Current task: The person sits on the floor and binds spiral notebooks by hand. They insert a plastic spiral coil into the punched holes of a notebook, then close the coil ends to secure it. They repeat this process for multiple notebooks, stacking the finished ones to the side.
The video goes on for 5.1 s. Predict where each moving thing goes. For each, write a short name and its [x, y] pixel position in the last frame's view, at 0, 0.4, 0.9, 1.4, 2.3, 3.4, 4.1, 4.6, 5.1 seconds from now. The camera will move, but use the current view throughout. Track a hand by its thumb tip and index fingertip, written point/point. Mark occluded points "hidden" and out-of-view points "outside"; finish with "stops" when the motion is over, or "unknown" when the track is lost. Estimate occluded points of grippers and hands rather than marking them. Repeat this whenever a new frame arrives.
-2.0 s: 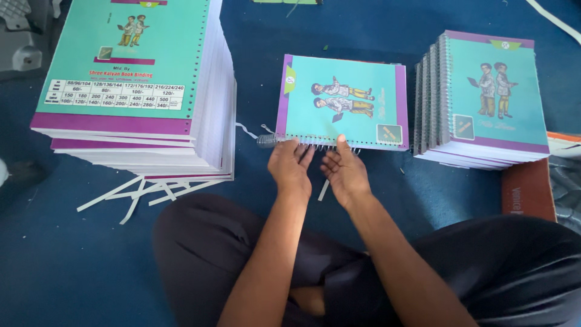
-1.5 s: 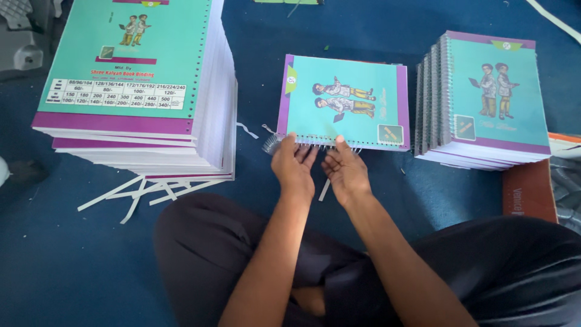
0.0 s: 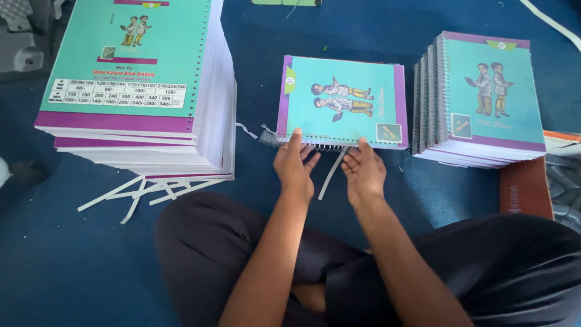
right hand: [364, 141]/[359, 148] [370, 133]/[349, 148] [344, 141]/[342, 146] [340, 145]/[343, 140] [352, 142]/[351, 148] [375, 135]/[350, 145] [349, 143]/[342, 141] [350, 140]/[341, 144] [354, 137]/[346, 148]

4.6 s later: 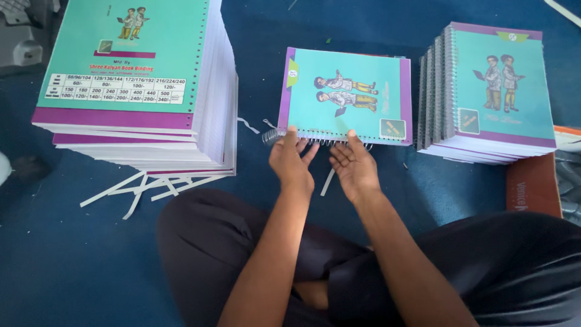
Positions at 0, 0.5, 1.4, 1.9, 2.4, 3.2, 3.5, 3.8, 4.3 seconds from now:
left hand: [291, 128]/[294, 134] [298, 130]/[297, 129] [296, 124]/[300, 131] [297, 128]/[298, 134] [308, 129]/[306, 126] [302, 128]/[303, 130] [300, 121]/[303, 135] [291, 127]/[295, 128] [289, 123]/[295, 128]
right hand: [353, 135]/[343, 139] [357, 133]/[349, 143] [377, 136]/[371, 144] [385, 128]/[360, 140] [356, 130]/[350, 140] [355, 134]/[347, 135] [349, 139]/[352, 132] [354, 130]/[351, 139] [354, 138]/[356, 138]

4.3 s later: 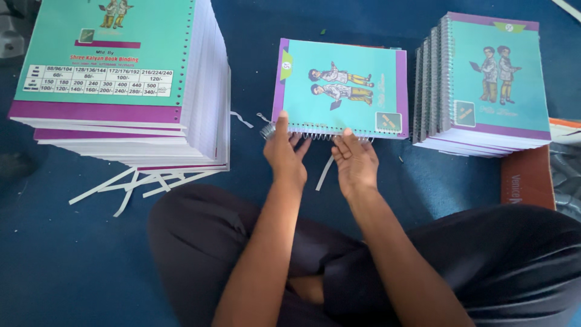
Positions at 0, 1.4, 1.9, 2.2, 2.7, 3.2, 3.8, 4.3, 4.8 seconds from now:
left hand: [283, 118]/[289, 122] [298, 123]/[296, 125] [285, 126]/[291, 122] [290, 128]/[287, 124] [284, 118]/[288, 120] [290, 113]/[291, 127] [311, 120]/[307, 128] [289, 126]/[293, 124] [288, 125]/[290, 126]
right hand: [349, 132]/[351, 132] [372, 138]/[372, 136] [375, 130]/[366, 135] [376, 122]/[358, 140] [352, 135]/[348, 135] [342, 137]/[345, 128] [342, 137]/[344, 131] [348, 128]/[341, 135] [359, 129]/[349, 138]

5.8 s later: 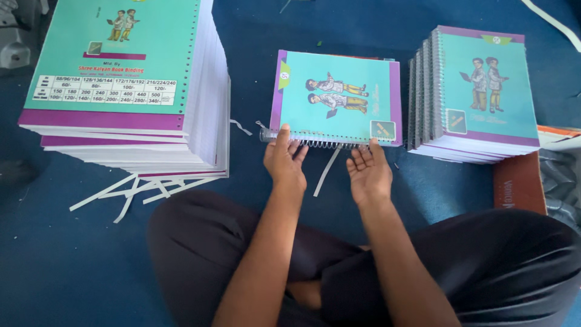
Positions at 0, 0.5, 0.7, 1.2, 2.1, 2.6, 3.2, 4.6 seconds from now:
left hand: [285, 127]/[286, 134] [290, 129]/[289, 136] [288, 122]/[289, 136] [303, 129]/[298, 135] [287, 126]/[289, 134] [292, 127]/[295, 135] [314, 133]/[308, 133] [294, 137]/[292, 132]
right hand: [375, 141]/[367, 143] [376, 133]/[355, 139] [349, 143]/[349, 136] [351, 138]/[342, 138] [346, 142]/[349, 141] [347, 141]/[347, 137] [364, 139]/[368, 143] [385, 130]/[365, 146]

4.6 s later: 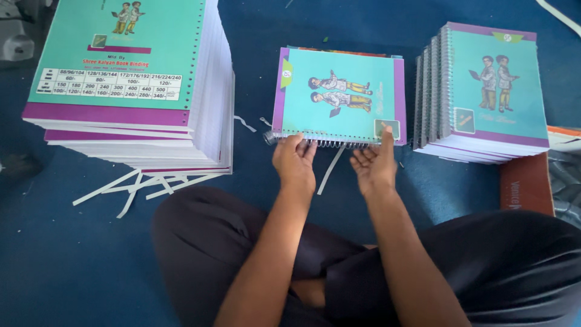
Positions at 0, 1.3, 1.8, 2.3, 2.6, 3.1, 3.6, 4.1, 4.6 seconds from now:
left hand: [297, 135]/[295, 130] [299, 132]/[298, 128] [296, 125]/[299, 126] [298, 123]/[293, 138] [292, 128]/[295, 129] [292, 124]/[298, 135] [296, 124]/[296, 138] [294, 122]/[295, 133] [291, 127]/[296, 126]
right hand: [389, 129]/[369, 144] [360, 128]/[348, 141] [350, 138]/[343, 138] [353, 138]/[349, 134] [357, 136]/[353, 140] [356, 139]/[356, 138] [367, 138]/[364, 141] [384, 149]/[384, 148] [390, 135]/[378, 144]

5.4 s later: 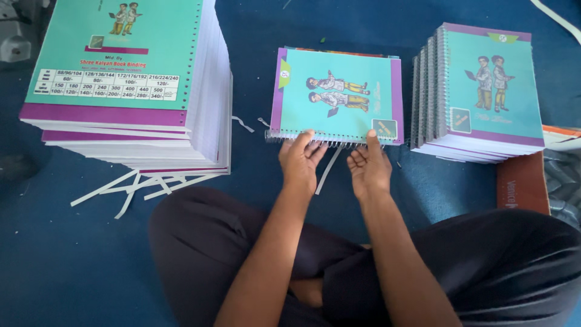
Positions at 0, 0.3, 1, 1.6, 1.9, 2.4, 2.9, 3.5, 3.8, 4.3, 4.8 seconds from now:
left hand: [309, 131]/[306, 129] [316, 129]/[310, 136] [302, 125]/[301, 134] [294, 125]/[294, 139] [292, 127]/[296, 130] [290, 124]/[295, 137] [290, 124]/[297, 135] [290, 126]/[298, 131] [288, 132]/[291, 131] [291, 122]/[289, 137] [315, 129]/[309, 133]
right hand: [373, 131]/[365, 139] [353, 141]/[356, 135] [355, 145]/[360, 139] [362, 141]/[356, 141] [367, 135]/[359, 147] [378, 152]/[381, 149] [389, 149]/[388, 148] [392, 141]/[383, 143] [396, 135]/[381, 147] [378, 141]/[373, 139] [361, 141]/[361, 137]

